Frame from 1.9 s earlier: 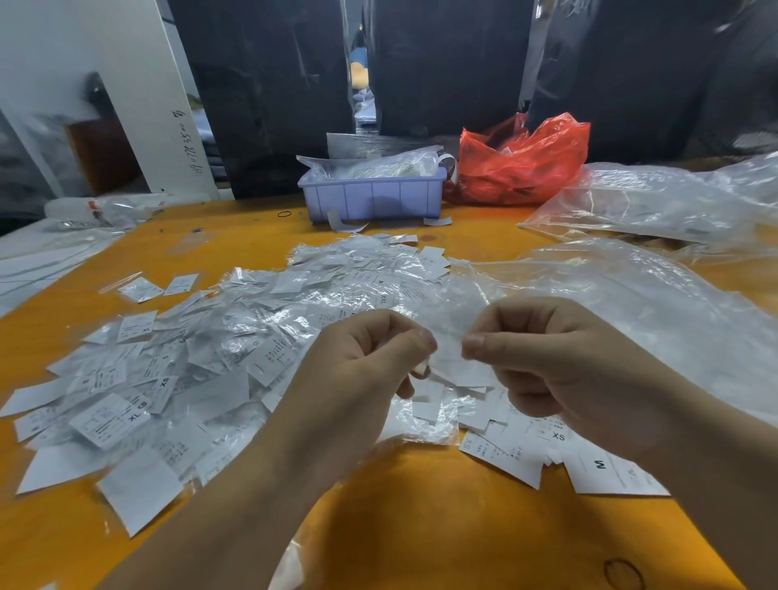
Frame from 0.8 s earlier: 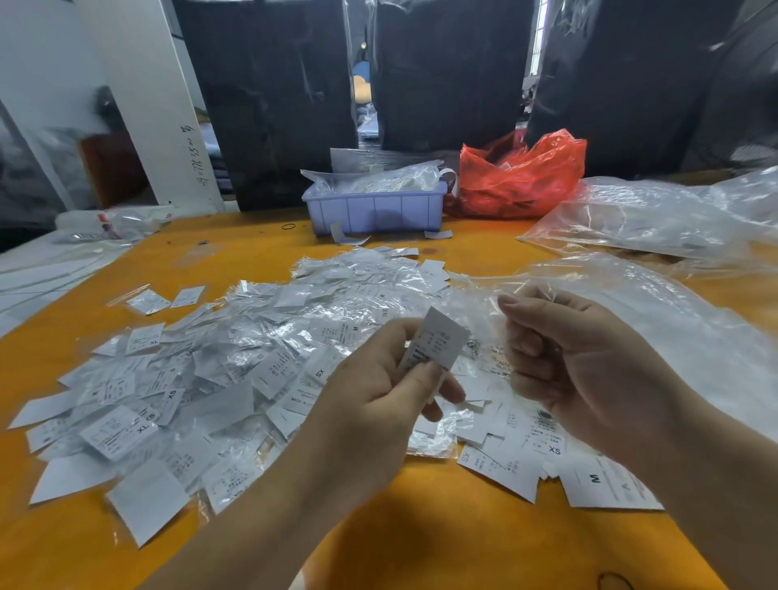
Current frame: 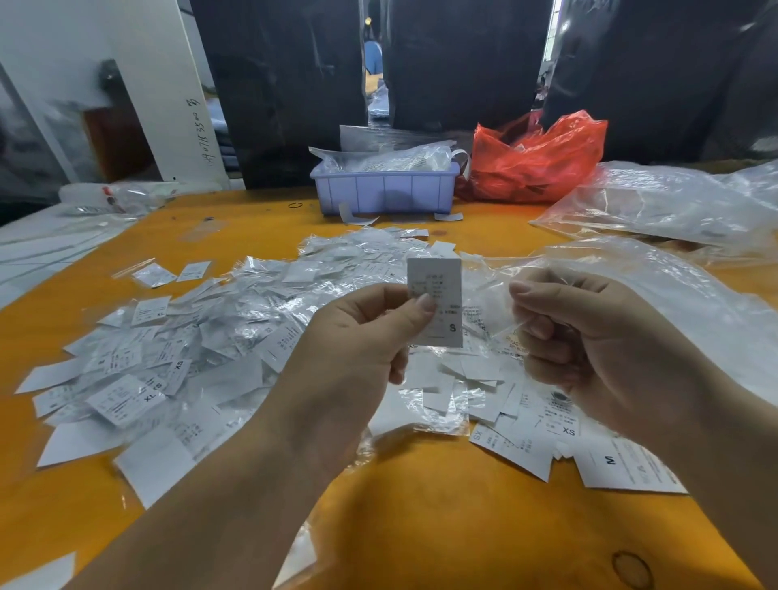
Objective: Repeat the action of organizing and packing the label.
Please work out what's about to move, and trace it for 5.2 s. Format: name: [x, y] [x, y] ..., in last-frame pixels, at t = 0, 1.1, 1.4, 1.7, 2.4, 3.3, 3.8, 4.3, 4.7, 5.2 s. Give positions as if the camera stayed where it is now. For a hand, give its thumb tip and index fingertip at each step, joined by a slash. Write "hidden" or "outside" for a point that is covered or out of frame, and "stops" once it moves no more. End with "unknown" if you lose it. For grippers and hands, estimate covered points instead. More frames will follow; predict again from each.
white size S label: [435, 302] [437, 328] [436, 329] [435, 327] [432, 329] [435, 324] stops
small clear plastic bag: [501, 302] [502, 301] [499, 301] [494, 300] [501, 298] [501, 307] [488, 311] [482, 311] [482, 316] [483, 305]
left hand: [437, 303]/[453, 301] [452, 337]/[457, 333] [452, 339]/[454, 336] [450, 333]/[450, 331] [448, 336]/[449, 334] [448, 324]/[440, 333] [442, 319]/[455, 328] [438, 309]/[451, 329] [446, 313]/[455, 331] [442, 323]/[450, 326]
right hand: [498, 306]/[543, 321] [511, 298]/[536, 328] [505, 303]/[533, 329] [491, 319]/[516, 342] [505, 305]/[541, 332] [479, 334]/[496, 340] [478, 341]/[479, 358] [472, 359]/[466, 369] [463, 373]/[463, 376] [486, 341]/[490, 367]

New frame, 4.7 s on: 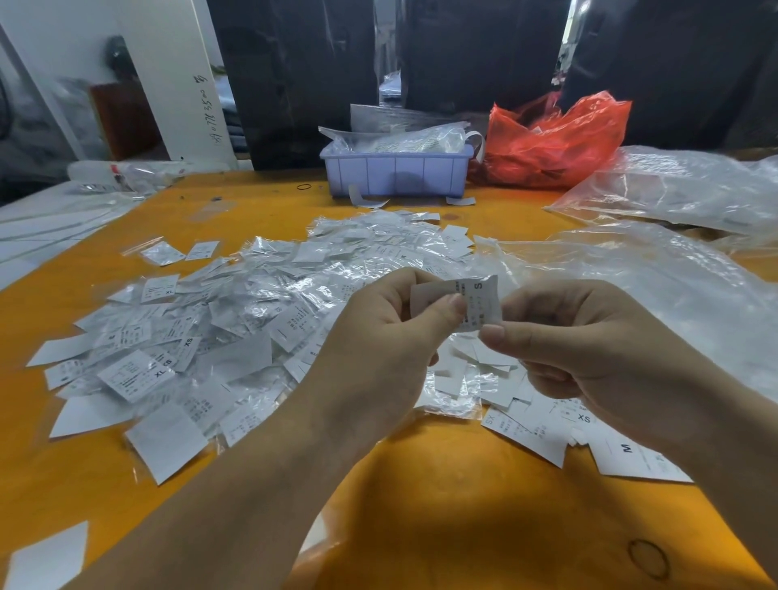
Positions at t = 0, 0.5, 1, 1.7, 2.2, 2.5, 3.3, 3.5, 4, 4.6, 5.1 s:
white size S label: [456, 305] [454, 302] [461, 302] [490, 320] [494, 345] [497, 356] [493, 369] [492, 361] [491, 357] stops
small clear plastic bag: [503, 296] [503, 285] [507, 288] [526, 301] [526, 310] [525, 313] [531, 314] [530, 315] [529, 316] [527, 317] [521, 332]
left hand: [464, 294]/[473, 312] [459, 303]/[467, 307] [469, 307]/[475, 314] [488, 329]/[497, 337] [495, 354]/[482, 386] [498, 367]/[481, 395] [495, 380]/[482, 402] [499, 372]/[491, 394] [492, 365]/[490, 387] stops
right hand: [482, 353]/[481, 357] [506, 322]/[508, 349] [494, 333]/[510, 354] [520, 292]/[559, 337] [506, 303]/[535, 328] [502, 295]/[549, 331] [528, 291]/[562, 336] [520, 296]/[562, 339] [519, 297]/[565, 333] [519, 301]/[571, 339] [504, 326]/[546, 359]

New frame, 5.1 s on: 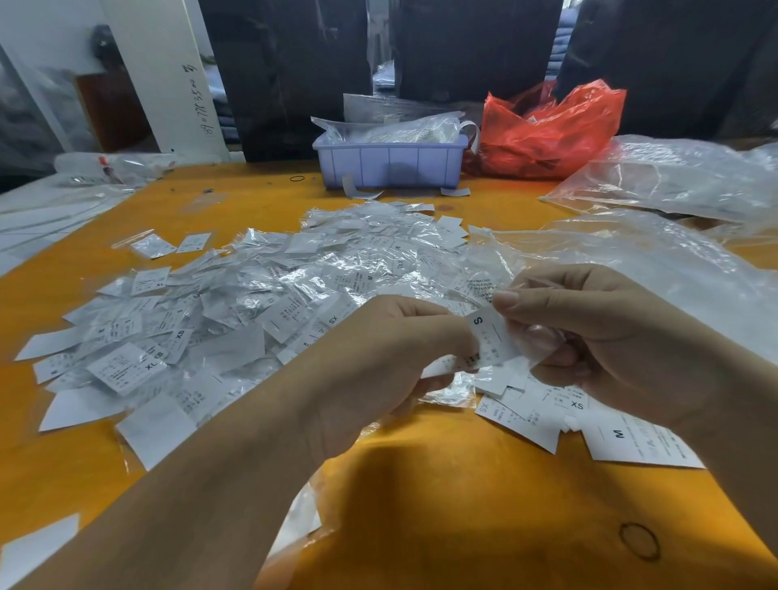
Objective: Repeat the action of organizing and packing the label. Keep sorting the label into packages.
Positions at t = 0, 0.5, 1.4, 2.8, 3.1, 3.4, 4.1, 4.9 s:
white size S label: [479, 339] [482, 347] [483, 350] [486, 355] [487, 354] [486, 350] [478, 333] [481, 343]
small clear plastic bag: [514, 317] [523, 302] [522, 304] [521, 305] [521, 306] [517, 311] [513, 320] [520, 305]
left hand: [488, 348]/[484, 371] [492, 354]/[477, 378] [481, 355]/[483, 381] [495, 363]/[486, 390] [495, 362]/[484, 392] [484, 355]/[484, 381] [474, 333]/[485, 354] [482, 341]/[481, 369]
right hand: [497, 312]/[539, 345] [515, 285]/[565, 321] [516, 291]/[566, 324] [516, 287]/[568, 331] [513, 288]/[565, 328] [504, 298]/[558, 338] [493, 330]/[546, 337] [506, 300]/[560, 323]

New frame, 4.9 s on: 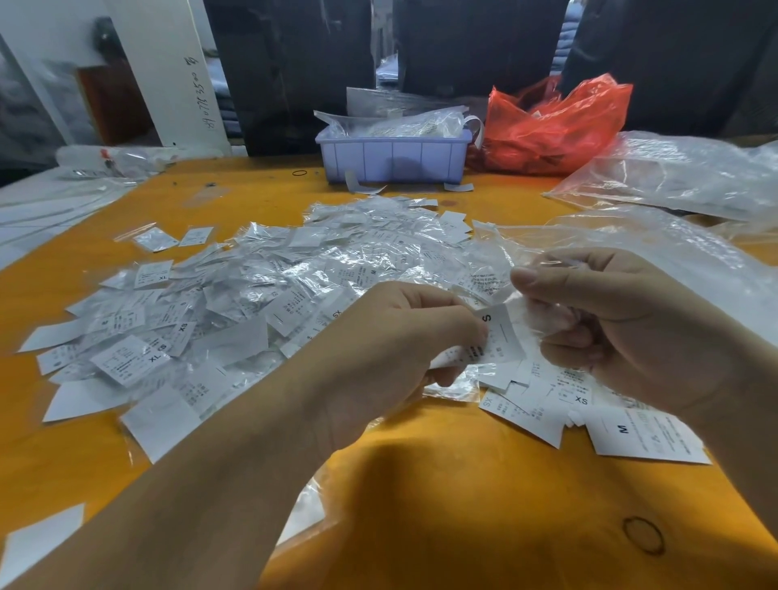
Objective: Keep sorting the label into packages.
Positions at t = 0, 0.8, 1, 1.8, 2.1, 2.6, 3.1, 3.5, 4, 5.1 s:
white size S label: [486, 337] hidden hidden [465, 298] [475, 282] [473, 285] [471, 286] [473, 293] [470, 284] [461, 278]
small clear plastic bag: [526, 298] [519, 314] [518, 318] [519, 241] [544, 227] [533, 235] [524, 239] [523, 242] [533, 231] [530, 239]
left hand: [488, 335]/[487, 362] [460, 305]/[485, 322] [512, 305]/[503, 351] [488, 267]/[501, 271] [479, 277]/[496, 261] [473, 273]/[490, 276] [473, 277]/[492, 280] [473, 281]/[494, 285] [462, 275]/[485, 278] [456, 271]/[479, 269]
right hand: [513, 293]/[566, 316] [515, 304]/[553, 333] [503, 324]/[507, 342] [511, 286]/[536, 282] [551, 260]/[547, 257] [530, 270]/[549, 282] [523, 275]/[540, 286] [516, 287]/[509, 295] [532, 261]/[527, 280] [519, 271]/[533, 293]

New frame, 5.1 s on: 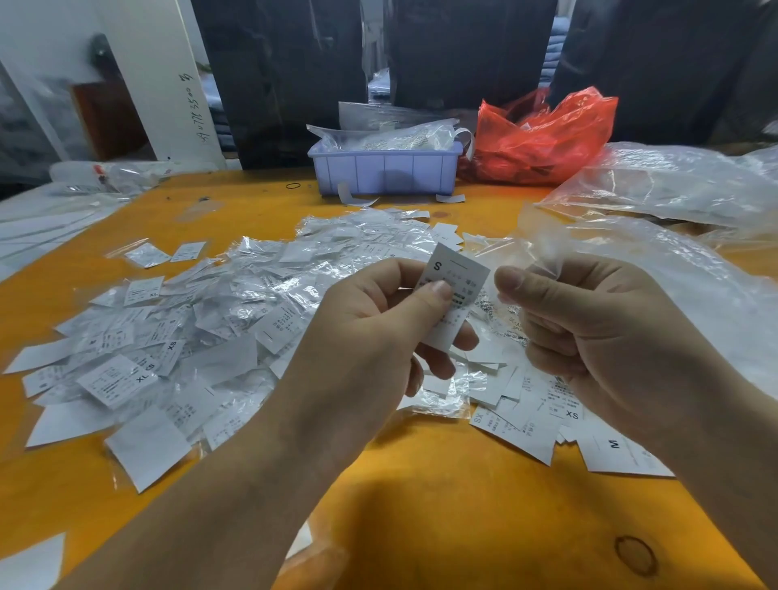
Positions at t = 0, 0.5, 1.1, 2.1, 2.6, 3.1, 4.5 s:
white size S label: [447, 296] [461, 317] [456, 312] [497, 287] [494, 291] [411, 295] hidden
small clear plastic bag: [513, 258] [502, 268] [491, 274] [499, 281] [494, 287] [411, 294] hidden
left hand: [442, 289]/[464, 286] [451, 292]/[476, 316] [448, 287]/[466, 306] [481, 305]/[467, 330] [476, 299]/[444, 328] [388, 294]/[395, 311] [426, 317]/[418, 320]
right hand: [502, 290]/[518, 311] [499, 306]/[492, 317] [483, 328]/[484, 342] [489, 327]/[456, 326] [489, 327]/[461, 326] [485, 332]/[485, 332] [484, 334]/[476, 347]

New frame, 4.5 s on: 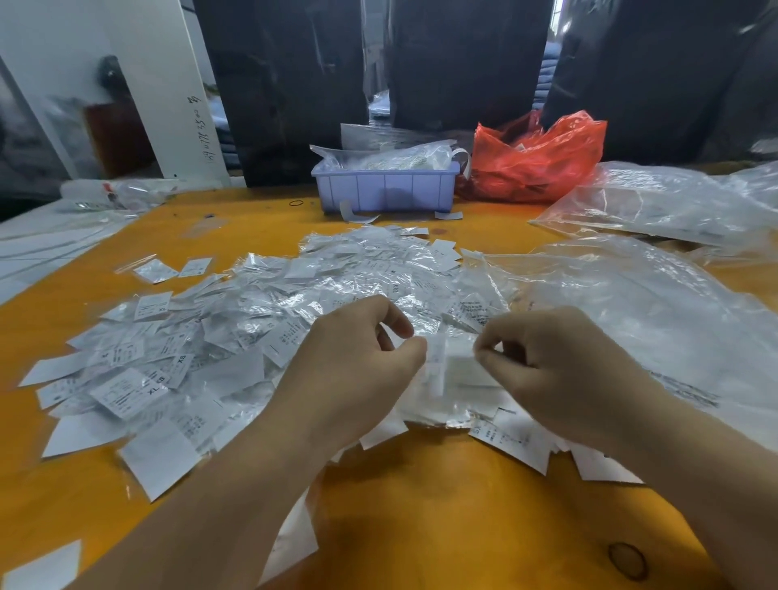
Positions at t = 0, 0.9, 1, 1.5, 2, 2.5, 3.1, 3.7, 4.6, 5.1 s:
white size XL label: hidden [429, 328] [416, 323] [419, 323] [422, 323] [392, 301] [414, 314] [435, 347] [438, 321] [450, 343]
white printed label: hidden [468, 355] [474, 346] [462, 364] [456, 371] hidden hidden hidden hidden hidden
small clear plastic bag: hidden hidden hidden hidden hidden [480, 318] [487, 329] [487, 325] [492, 312] [515, 285]
left hand: [426, 332]/[418, 335] [421, 323]/[422, 352] [411, 318]/[408, 339] [426, 328]/[451, 348] [439, 325]/[444, 350] [400, 295]/[412, 260] [427, 314]/[427, 263] [482, 348]/[488, 347] [448, 327]/[459, 324] [458, 331]/[473, 353]
right hand: [481, 348]/[474, 360] [488, 306]/[479, 345] [495, 298]/[487, 337] [481, 310]/[474, 342] [518, 344]/[464, 294] [473, 336]/[479, 277] [477, 363]/[464, 314] [480, 341]/[467, 313] [500, 315]/[503, 321] [522, 292]/[547, 302]

